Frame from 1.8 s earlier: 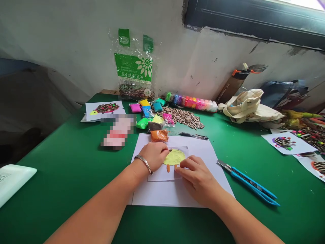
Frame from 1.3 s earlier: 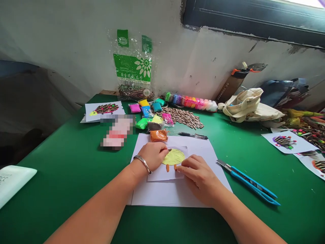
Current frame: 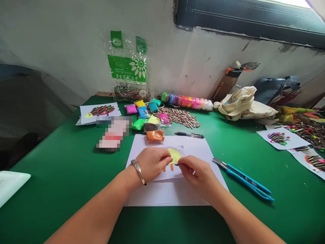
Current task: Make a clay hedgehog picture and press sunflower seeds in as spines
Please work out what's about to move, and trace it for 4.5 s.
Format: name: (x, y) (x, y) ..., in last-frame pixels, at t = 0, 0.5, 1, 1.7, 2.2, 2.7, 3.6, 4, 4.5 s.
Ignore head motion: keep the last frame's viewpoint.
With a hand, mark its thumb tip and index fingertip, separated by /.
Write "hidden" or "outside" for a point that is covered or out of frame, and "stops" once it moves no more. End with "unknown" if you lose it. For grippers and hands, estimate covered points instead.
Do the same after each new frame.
single sunflower seed: (176, 165) (174, 170) (174, 171) (174, 171) (173, 171) (173, 171) (167, 165) hidden hidden
left hand: (170, 158)/(169, 167) (169, 157)/(169, 160) (169, 160)/(167, 166) (170, 161)/(167, 167) (170, 160)/(167, 165) (170, 160)/(166, 166) (160, 167)/(161, 166) stops
right hand: (183, 166)/(178, 169) (182, 173)/(179, 178) (181, 172)/(181, 178) (181, 172)/(182, 178) (180, 173)/(182, 179) (180, 172)/(181, 178) (174, 165)/(167, 169) (170, 167)/(164, 171) (169, 168)/(163, 171)

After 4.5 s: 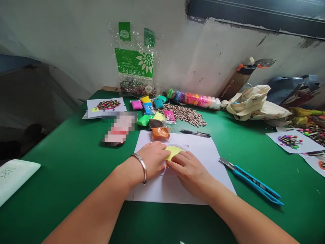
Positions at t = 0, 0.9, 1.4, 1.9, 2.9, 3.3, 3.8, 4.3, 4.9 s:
left hand: (164, 163)/(165, 164) (165, 163)/(165, 164) (165, 163)/(165, 164) (165, 163)/(166, 163) (163, 163)/(169, 160) (164, 169)/(169, 168) (166, 172)/(168, 172) (165, 152)/(168, 146) (171, 147)/(175, 144)
right hand: (175, 165)/(168, 167) (172, 165)/(167, 168) (172, 166)/(167, 169) (174, 165)/(169, 168) (197, 142)/(192, 144) (198, 142)/(193, 144) (199, 141)/(193, 142) (193, 145)/(188, 147) (191, 145)/(187, 147)

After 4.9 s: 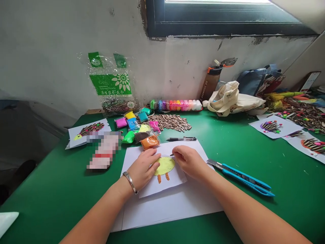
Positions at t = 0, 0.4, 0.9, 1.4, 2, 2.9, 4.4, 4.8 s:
single sunflower seed: (172, 155) (162, 155) (163, 151) (162, 155) (169, 150) hidden (165, 148) (165, 148)
left hand: (157, 162)/(162, 156) (152, 161)/(159, 157) (150, 159)/(156, 155) (153, 161)/(159, 158) (146, 154)/(149, 147) (147, 157)/(152, 153) (144, 155)/(148, 148) (145, 157)/(150, 146)
right hand: (177, 154)/(173, 157) (166, 153)/(163, 157) (167, 149)/(163, 151) (168, 153)/(163, 155) (174, 148)/(171, 151) (160, 155)/(162, 159) (162, 137)/(161, 139) (158, 136)/(158, 137)

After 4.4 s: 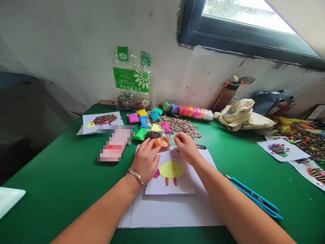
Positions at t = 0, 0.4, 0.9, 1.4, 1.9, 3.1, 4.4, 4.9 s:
left hand: (157, 154)/(161, 147) (157, 155)/(162, 146) (157, 156)/(161, 146) (158, 156)/(162, 147) (158, 158)/(163, 147) (162, 151)/(160, 143) stops
right hand: (176, 139)/(175, 142) (171, 138)/(171, 139) (171, 140)/(169, 140) (170, 141)/(167, 142) (170, 144)/(167, 145) (171, 140)/(167, 142) (174, 138)/(168, 137) (171, 144)/(168, 144)

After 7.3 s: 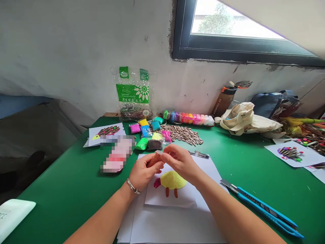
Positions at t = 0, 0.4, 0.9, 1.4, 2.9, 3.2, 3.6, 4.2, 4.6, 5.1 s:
bag of orange clay: (155, 160) (157, 159) (155, 159) (155, 160) (153, 150) stops
left hand: (166, 162)/(165, 159) (165, 162)/(165, 158) (166, 163)/(165, 159) (166, 162)/(165, 160) (155, 155)/(152, 144) (162, 170)/(171, 166) (158, 174)/(170, 171) (159, 176)/(169, 173) stops
right hand: (163, 156)/(163, 157) (166, 154)/(164, 153) (163, 156)/(165, 158) (162, 156)/(160, 155) (178, 153)/(174, 155) (187, 165)/(182, 165) (187, 165)/(183, 167) stops

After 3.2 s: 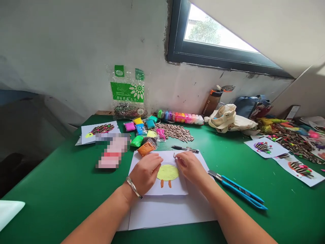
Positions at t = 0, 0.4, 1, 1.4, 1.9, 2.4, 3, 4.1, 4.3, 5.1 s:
left hand: (158, 163)/(165, 160) (153, 168)/(164, 166) (154, 171)/(163, 168) (153, 170)/(162, 167) (152, 171)/(162, 167) (152, 170)/(160, 169) (150, 172)/(157, 174) (151, 172)/(158, 173) (151, 172)/(160, 169) (150, 173)/(157, 172)
right hand: (180, 160)/(175, 159) (179, 159)/(176, 161) (178, 161)/(176, 164) (178, 162)/(175, 162) (178, 162)/(175, 162) (179, 162)/(176, 163) stops

